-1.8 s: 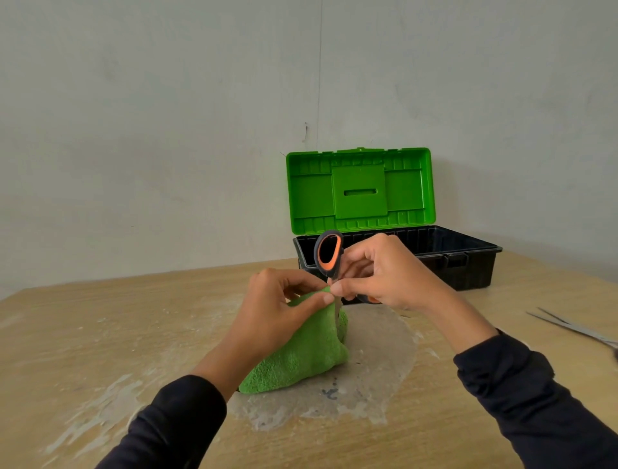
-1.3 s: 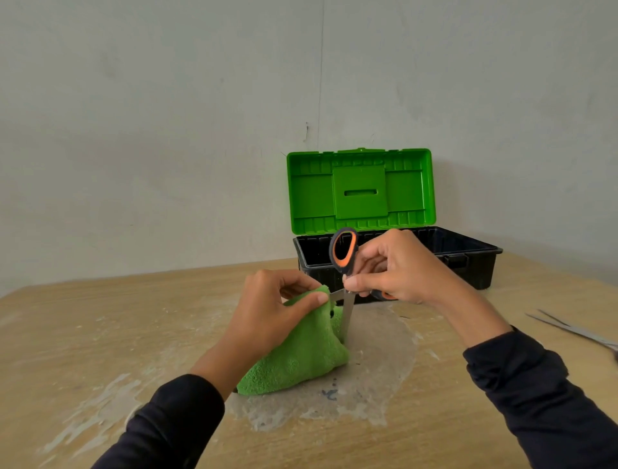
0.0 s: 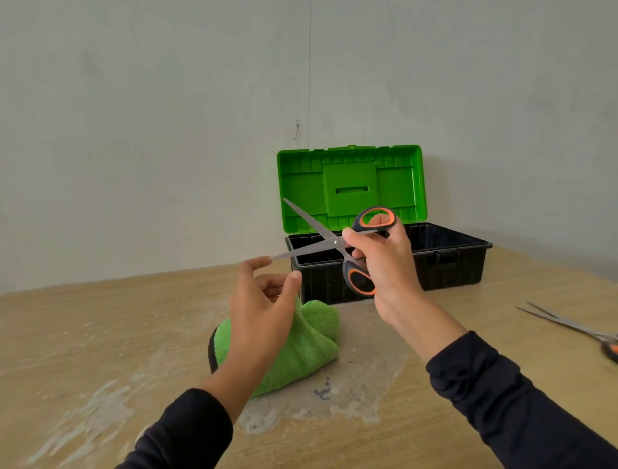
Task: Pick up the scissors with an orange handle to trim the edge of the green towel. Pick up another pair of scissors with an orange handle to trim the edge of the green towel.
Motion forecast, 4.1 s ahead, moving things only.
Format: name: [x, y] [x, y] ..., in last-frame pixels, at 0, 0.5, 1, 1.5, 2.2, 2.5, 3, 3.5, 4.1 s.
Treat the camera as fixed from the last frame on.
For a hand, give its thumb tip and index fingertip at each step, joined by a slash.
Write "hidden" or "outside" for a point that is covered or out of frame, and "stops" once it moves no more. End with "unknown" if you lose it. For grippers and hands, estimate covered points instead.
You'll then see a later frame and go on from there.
scissors with orange and black handles: [339, 243] [316, 248] [303, 240] [291, 251] [423, 226] [423, 236] hidden hidden hidden
left hand: [298, 269]/[279, 256] [318, 285]/[315, 282] [302, 274]/[299, 271] [295, 279]/[295, 276] [401, 310]/[407, 295] [418, 316]/[419, 300] [415, 311]/[415, 293] [415, 311]/[415, 294] [474, 328]/[472, 311]
right hand: [344, 232]/[362, 223] [329, 239]/[339, 238] [331, 245]/[342, 245] [305, 279]/[313, 255] [447, 229]/[438, 222] [447, 233]/[435, 228] [431, 260]/[432, 261] [425, 235]/[423, 244] [546, 293]/[524, 296]

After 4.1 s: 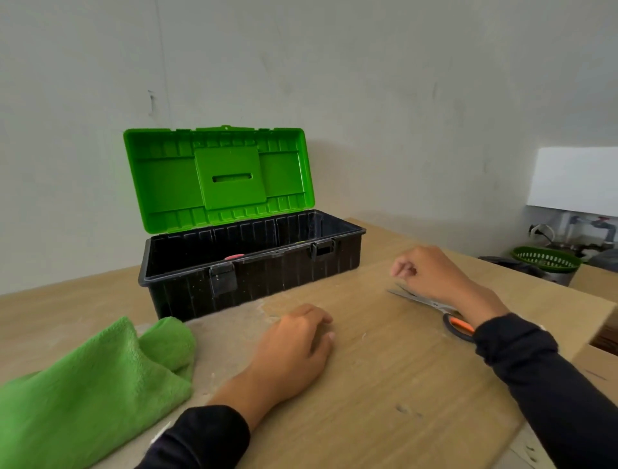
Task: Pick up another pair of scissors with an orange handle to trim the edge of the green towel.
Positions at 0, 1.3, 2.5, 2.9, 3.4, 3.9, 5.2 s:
scissors with orange and black handles: [439, 308] [293, 249] [156, 247] [191, 260] [118, 295] [94, 304] [88, 301]
green towel: [97, 392] [97, 392] [146, 384] [147, 369] [150, 356] [145, 367] [134, 364]
left hand: [338, 324]/[340, 305] [295, 275]/[296, 274] [114, 286]/[124, 291] [105, 304]/[114, 300] [112, 292]/[121, 288] [117, 321]/[112, 310] [114, 312]/[93, 300]
right hand: [405, 274]/[389, 278] [293, 240]/[295, 244] [165, 247]/[174, 244] [200, 256]/[200, 253] [143, 289]/[141, 284] [124, 298]/[122, 295] [116, 296]/[116, 289]

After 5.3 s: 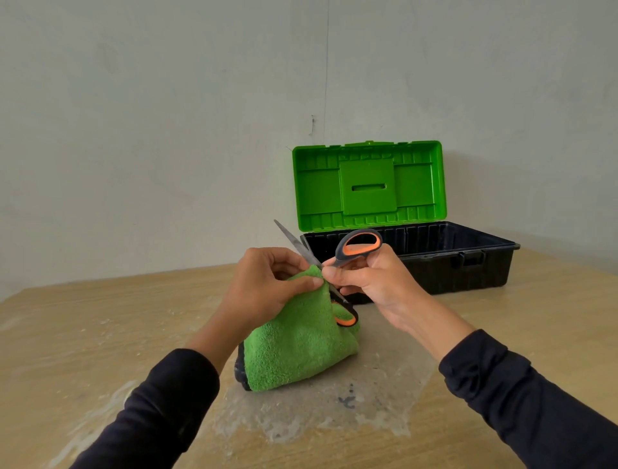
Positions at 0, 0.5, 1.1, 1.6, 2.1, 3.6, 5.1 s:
scissors with orange and black handles: [323, 270] [329, 266] [375, 235] [367, 278] [344, 286] [381, 274] [328, 264]
green towel: [297, 335] [304, 336] [288, 330] [304, 328] [308, 347] [305, 341] [300, 332]
left hand: [321, 284]/[310, 275] [329, 277]/[315, 269] [296, 268]/[287, 266] [321, 264]/[319, 259] [345, 293]/[339, 288] [333, 278]/[332, 276] [325, 266]/[320, 267]
right hand: [322, 274]/[324, 266] [330, 269]/[332, 260] [374, 235]/[375, 231] [356, 263]/[371, 277] [333, 274]/[347, 276] [373, 264]/[380, 273] [326, 269]/[329, 261]

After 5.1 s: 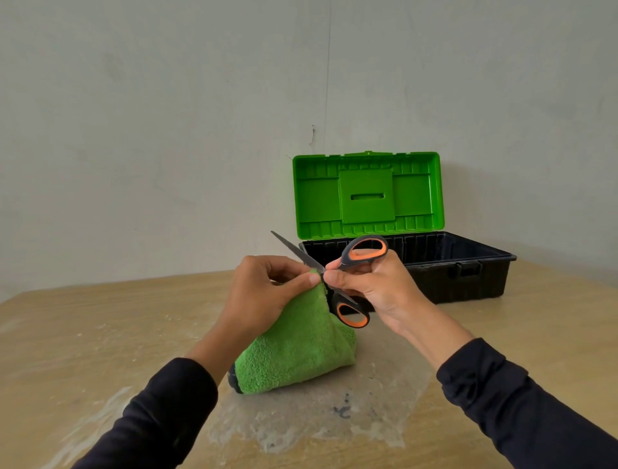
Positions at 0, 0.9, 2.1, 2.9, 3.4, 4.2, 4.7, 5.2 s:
scissors with orange and black handles: [325, 273] [340, 268] [341, 295] [345, 288] [377, 245] [340, 246] [326, 238] [356, 229]
green towel: [295, 340] [295, 342] [299, 354] [294, 347] [281, 343] [294, 347] stops
left hand: [322, 275]/[317, 276] [319, 280]/[313, 281] [337, 299]/[336, 296] [330, 291]/[327, 290] [288, 277]/[285, 273] [329, 288]/[333, 287] [315, 278]/[319, 276] [323, 281]/[334, 284]
right hand: [323, 278]/[326, 270] [337, 265]/[340, 257] [327, 281]/[342, 289] [337, 272]/[348, 278] [376, 233]/[379, 239] [345, 242]/[358, 232] [342, 252]/[347, 246] [363, 260]/[368, 246]

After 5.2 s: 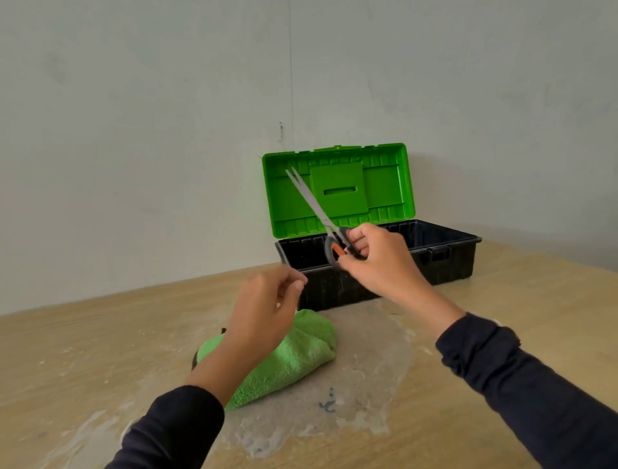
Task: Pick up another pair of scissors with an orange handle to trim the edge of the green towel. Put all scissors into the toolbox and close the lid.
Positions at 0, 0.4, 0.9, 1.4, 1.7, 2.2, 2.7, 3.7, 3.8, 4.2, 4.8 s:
scissors with orange and black handles: [328, 224] [411, 219] [422, 247] hidden hidden hidden hidden hidden hidden hidden hidden
green towel: [282, 358] [282, 358] [282, 358] [282, 358] [282, 358] [282, 358] [282, 358] [282, 358] [282, 358] [282, 358] [269, 348]
green toolbox lid: [339, 191] [339, 191] [339, 191] [339, 191] [339, 191] [339, 191] [335, 193] [378, 228] stops
left hand: [300, 279]/[311, 281] [400, 313]/[401, 302] [404, 312]/[399, 299] [405, 309]/[403, 297] [402, 308]/[401, 297] [298, 237]/[297, 229] [284, 252]/[291, 245] [281, 241]/[293, 244] [282, 241]/[295, 244] [260, 281]/[271, 285] [237, 317]/[250, 315]
right hand: [337, 255]/[342, 240] [434, 237]/[428, 227] [442, 242]/[428, 241] [426, 249]/[437, 252] [407, 229]/[418, 245] [354, 208]/[354, 211] [305, 170]/[299, 149] [362, 250]/[342, 245] [360, 251]/[341, 246] [306, 288]/[301, 292] [278, 311]/[285, 306]

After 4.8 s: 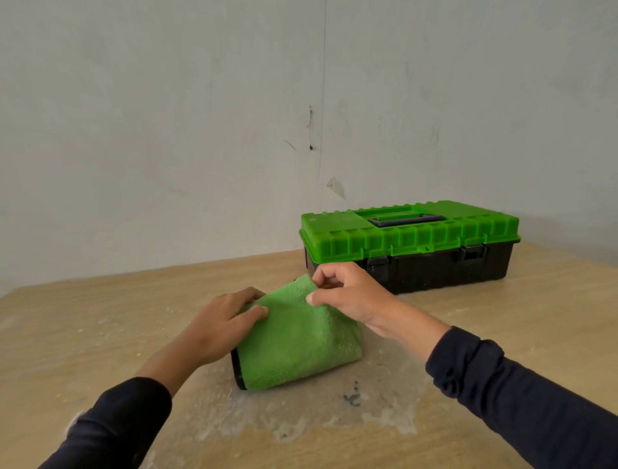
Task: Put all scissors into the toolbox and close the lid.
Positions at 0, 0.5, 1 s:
green towel: [295, 337] [306, 323] [300, 344]
left hand: [265, 304]/[276, 302] [276, 274]/[274, 260] [282, 323]/[289, 321]
right hand: [304, 300]/[313, 296] [337, 309]/[320, 276] [315, 321]/[312, 300]

